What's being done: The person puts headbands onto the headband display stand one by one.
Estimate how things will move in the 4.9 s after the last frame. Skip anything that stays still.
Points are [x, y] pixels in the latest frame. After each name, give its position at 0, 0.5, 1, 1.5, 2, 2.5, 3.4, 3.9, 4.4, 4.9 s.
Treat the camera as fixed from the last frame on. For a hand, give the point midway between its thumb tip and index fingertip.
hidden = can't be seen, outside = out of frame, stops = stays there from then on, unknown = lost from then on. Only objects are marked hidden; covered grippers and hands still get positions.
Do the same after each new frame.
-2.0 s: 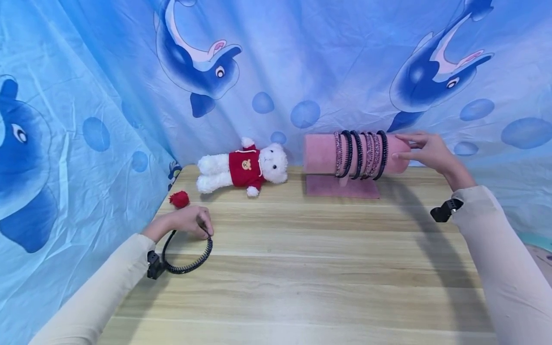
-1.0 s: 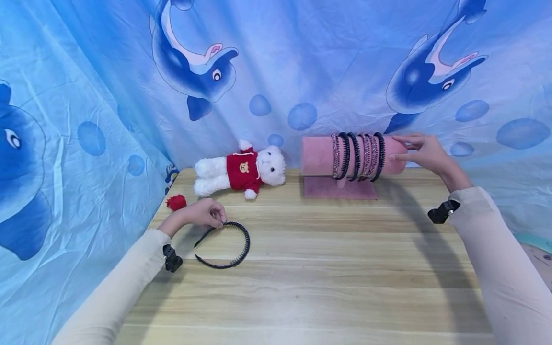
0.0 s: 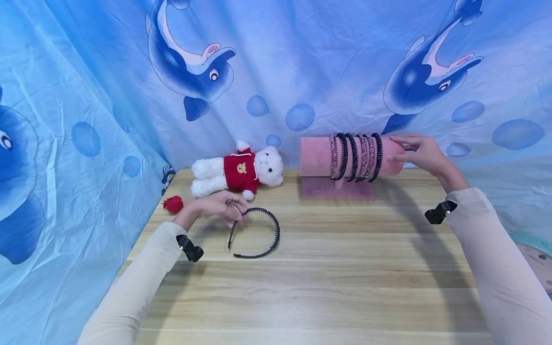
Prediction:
black toothed headband: [254, 233] [264, 225] [269, 212] [274, 192] [281, 176] [288, 163] [301, 156] stops
left hand: [238, 215] [248, 208] [252, 199] [253, 184] [264, 171] [276, 158] [297, 149] [298, 151] [298, 156] [298, 157]

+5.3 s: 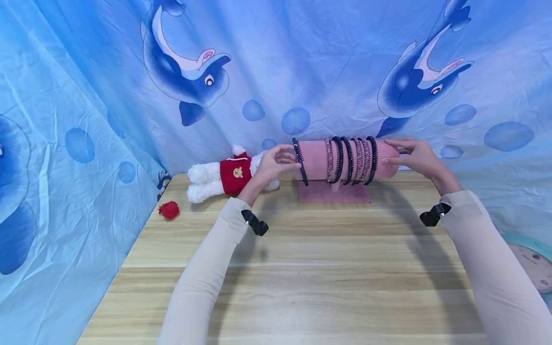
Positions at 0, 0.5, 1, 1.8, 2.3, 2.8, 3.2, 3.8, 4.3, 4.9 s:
black toothed headband: [300, 161] [303, 160] [304, 161] [306, 161] [310, 162] [315, 161] [314, 161] [319, 160] [320, 160] hidden
left hand: [293, 156] [295, 147] [298, 148] [301, 147] [308, 152] [312, 153] [311, 155] [316, 157] [317, 161] unknown

